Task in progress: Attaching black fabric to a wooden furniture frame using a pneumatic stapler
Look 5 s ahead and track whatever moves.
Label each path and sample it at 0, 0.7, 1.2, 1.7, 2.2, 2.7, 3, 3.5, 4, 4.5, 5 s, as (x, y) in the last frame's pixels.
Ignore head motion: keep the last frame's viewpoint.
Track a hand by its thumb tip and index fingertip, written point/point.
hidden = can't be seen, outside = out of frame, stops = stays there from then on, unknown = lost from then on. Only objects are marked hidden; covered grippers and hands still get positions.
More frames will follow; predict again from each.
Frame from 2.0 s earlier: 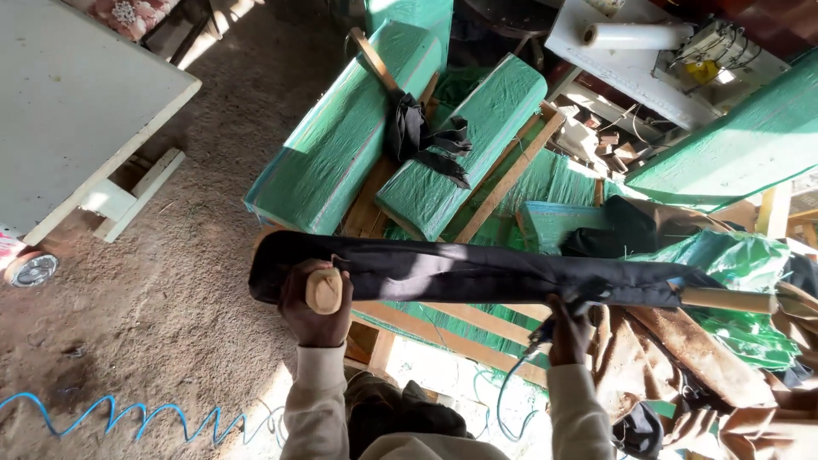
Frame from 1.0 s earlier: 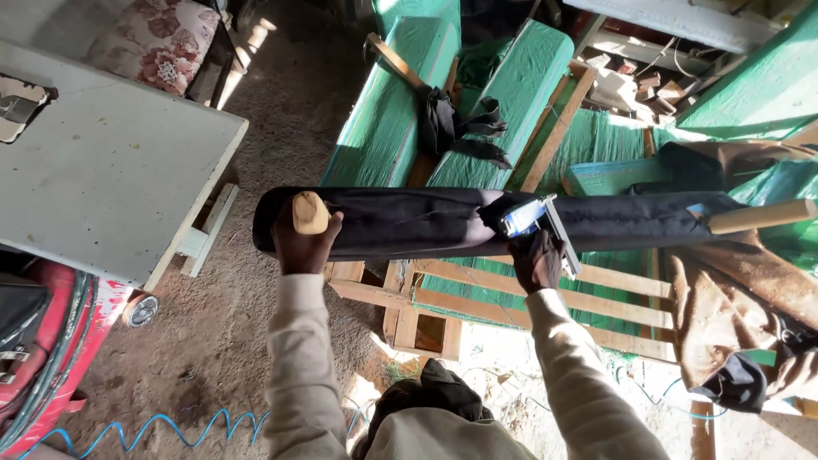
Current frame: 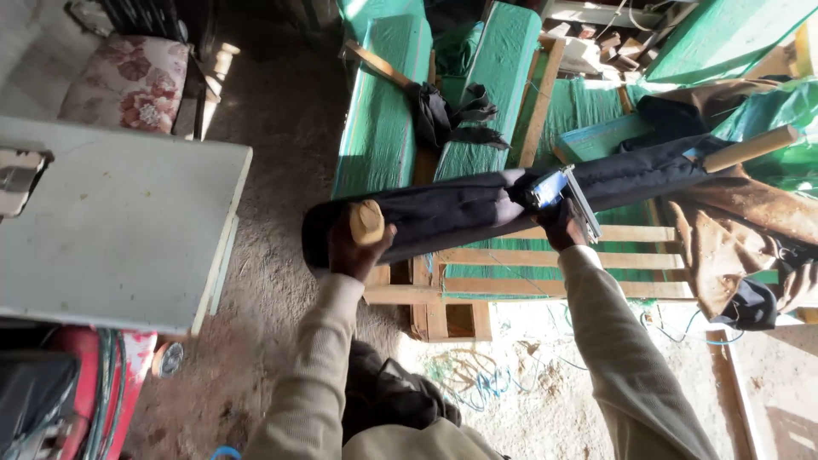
wooden furniture panel covered in black fabric: (501, 204) (419, 154) (463, 195) (479, 190) (490, 173) (470, 153) (445, 133) (450, 142) (474, 165) stops
blue pneumatic stapler with hose: (556, 195) (498, 148) (573, 214) (577, 195) (567, 174) (542, 179) (510, 169) (497, 192) (472, 271) (462, 277) (455, 248)
left hand: (394, 233)/(372, 220) (368, 261)/(372, 231) (384, 268)/(380, 248) (403, 265)/(395, 245) (389, 230)/(390, 201) (329, 192)/(340, 177) (299, 145)/(302, 147) (287, 167)/(296, 166) (303, 212)/(305, 208) (303, 215)/(305, 207) (285, 239)/(307, 227)
right hand: (526, 217)/(557, 209) (436, 108)/(485, 77) (537, 229)/(559, 208) (553, 210)/(572, 219) (540, 183)/(560, 180) (511, 185)/(531, 190) (483, 171)/(501, 177) (475, 193)/(489, 201) (453, 276)/(471, 277) (440, 274)/(455, 268) (413, 205)/(411, 211)

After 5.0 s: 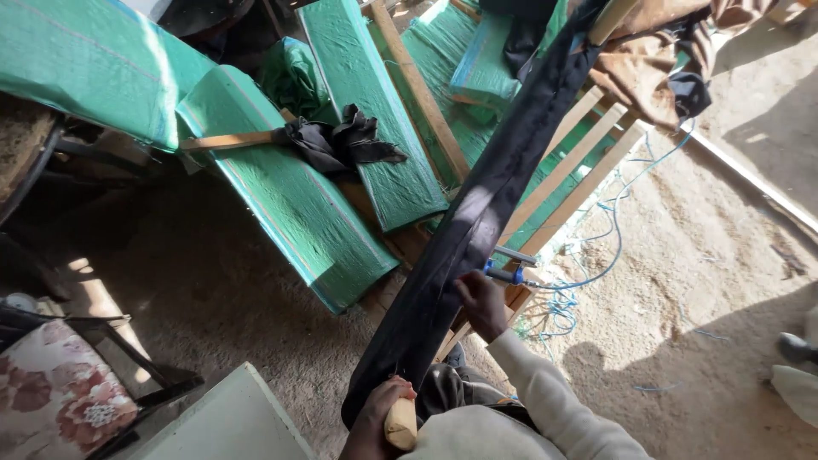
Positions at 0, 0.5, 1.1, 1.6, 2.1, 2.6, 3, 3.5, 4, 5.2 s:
wooden furniture panel covered in black fabric: (479, 204) (476, 208) (461, 222) (471, 223) (471, 222) (470, 220) (487, 230) (484, 226) (471, 221) (471, 232)
left hand: (414, 429)/(415, 398) (417, 354)/(400, 322) (383, 317)/(395, 317) (403, 301)/(401, 298) (396, 301)/(404, 311) (400, 301)/(406, 305) (405, 304)/(413, 318) (407, 300)/(416, 314) (425, 303)/(426, 285) (411, 282)/(403, 279)
right hand: (458, 281)/(460, 287) (419, 289)/(431, 308) (436, 296)/(455, 307) (406, 300)/(423, 329) (434, 313)/(451, 323) (413, 320)/(427, 334) (443, 332)/(447, 330) (454, 335)/(469, 348) (452, 337)/(461, 348) (446, 332)/(446, 333)

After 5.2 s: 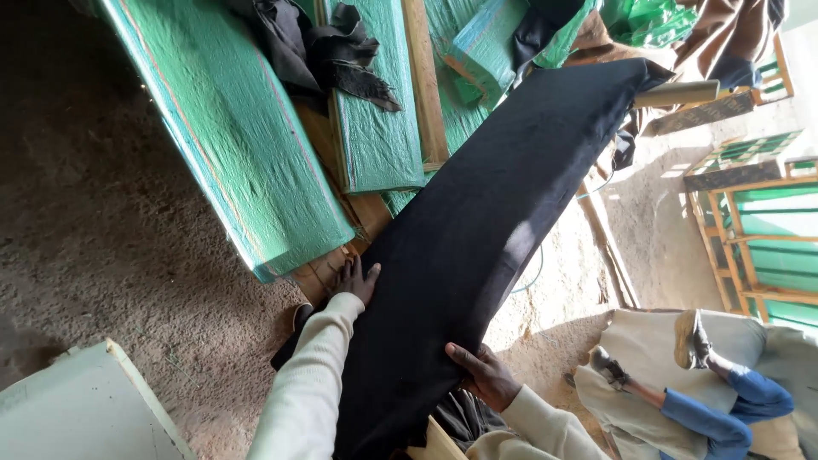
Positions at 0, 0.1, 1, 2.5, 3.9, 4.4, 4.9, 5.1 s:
wooden furniture panel covered in black fabric: (479, 230) (474, 231) (534, 235) (559, 232) (563, 232) (568, 232) (554, 230) (553, 234)
left hand: (378, 262)/(358, 252) (394, 273)/(378, 255) (446, 281)/(444, 269) (448, 321)/(454, 313) (421, 361)/(442, 363) (451, 366)/(459, 350) (455, 350)/(450, 362) (452, 354)/(449, 365)
right hand: (447, 346)/(436, 342) (449, 345)/(435, 341) (464, 319)/(472, 356) (420, 371)/(424, 353) (468, 321)/(473, 343) (469, 325)/(479, 345) (464, 325)/(470, 345) (460, 330)/(466, 351)

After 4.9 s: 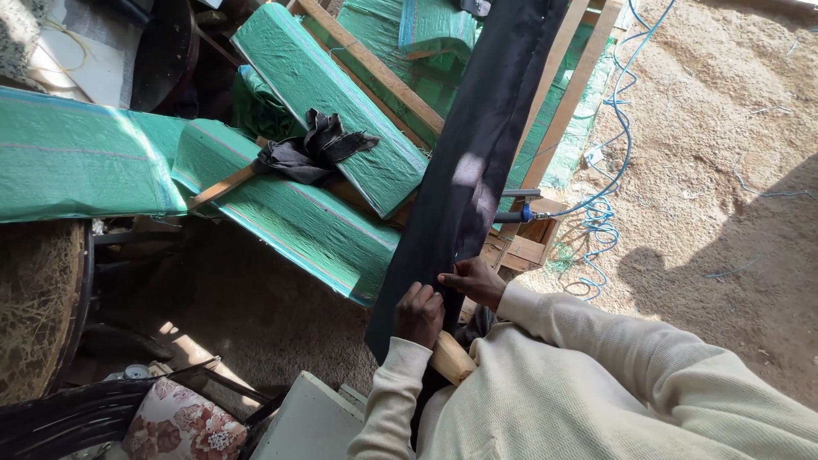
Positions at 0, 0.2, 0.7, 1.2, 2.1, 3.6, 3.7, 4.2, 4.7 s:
left hand: (437, 297)/(437, 307) (440, 301)/(439, 309) (444, 294)/(443, 295) (442, 293)/(440, 293) (437, 285)/(439, 285) (406, 269)/(405, 272) (404, 265)/(405, 271) (416, 272)/(419, 274) (428, 279)/(427, 289)
right hand: (439, 276)/(456, 287) (438, 281)/(456, 292) (440, 283)/(451, 293) (443, 281)/(450, 284) (436, 270)/(446, 277) (415, 251)/(417, 266) (418, 268)/(411, 273) (425, 262)/(427, 274) (428, 262)/(439, 274)

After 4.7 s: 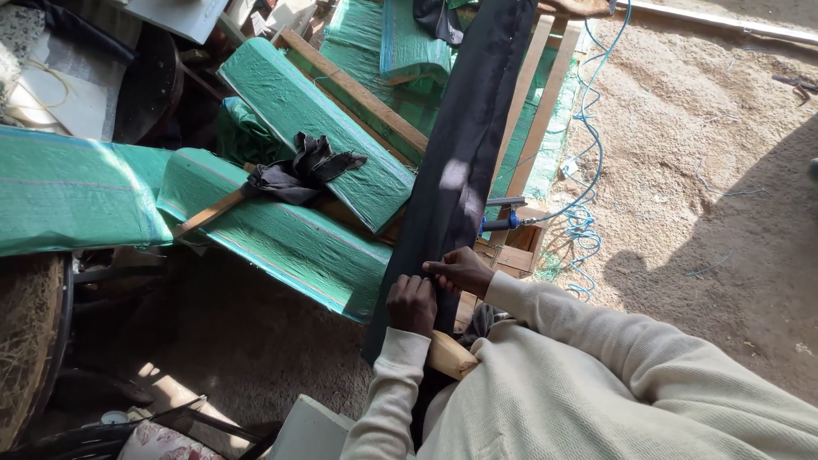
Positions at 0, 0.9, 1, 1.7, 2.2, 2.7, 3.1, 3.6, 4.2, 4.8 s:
left hand: (429, 283)/(429, 292) (433, 285)/(437, 287) (433, 285)/(439, 288) (440, 289)/(440, 295) (442, 281)/(418, 252) stops
right hand: (428, 267)/(439, 278) (434, 274)/(445, 279) (433, 275)/(445, 280) (438, 279)/(454, 283) (443, 280)/(457, 286) (450, 283)/(461, 290) (443, 281)/(456, 290) (443, 282)/(466, 281) (437, 278)/(462, 277) (450, 282)/(467, 281)

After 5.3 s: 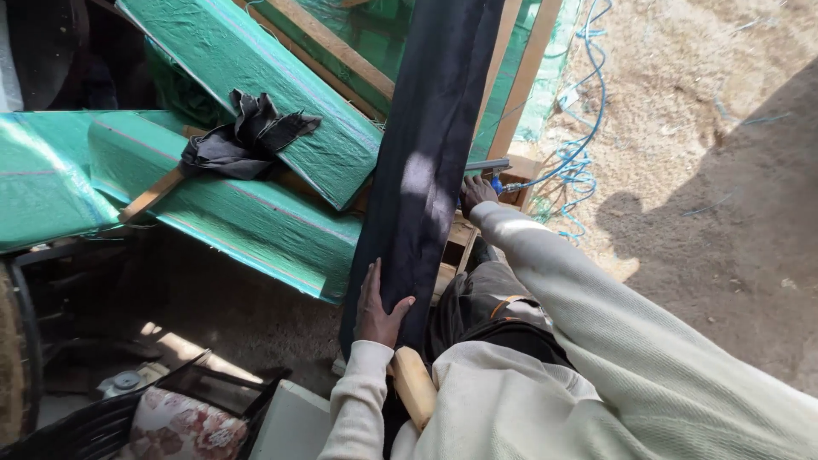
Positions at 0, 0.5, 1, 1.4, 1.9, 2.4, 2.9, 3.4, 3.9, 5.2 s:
wooden furniture panel covered in black fabric: (422, 166) (421, 162) (421, 166) (414, 167) (406, 164) (408, 166) (406, 164) (404, 166) (406, 172) (418, 151)
blue pneumatic stapler with hose: (483, 181) (490, 189) (471, 294) (438, 308) (435, 305) (435, 304) (450, 305) (434, 310) (432, 309) (507, 183)
left hand: (410, 296)/(375, 259) (411, 292)/(375, 254) (417, 294)/(381, 256) (414, 294)/(379, 256) (414, 296)/(378, 257) (412, 296)/(378, 257) (413, 296)/(378, 258) (418, 305)/(380, 260) (420, 306)/(382, 260) (427, 259)/(383, 223)
right hand: (457, 199)/(459, 190) (474, 196)/(472, 178) (491, 300)/(474, 285) (471, 321)/(447, 295) (469, 317)/(445, 296) (463, 316)/(447, 300) (466, 311)/(462, 301) (446, 315)/(449, 307) (443, 317)/(448, 309) (497, 203)/(512, 189)

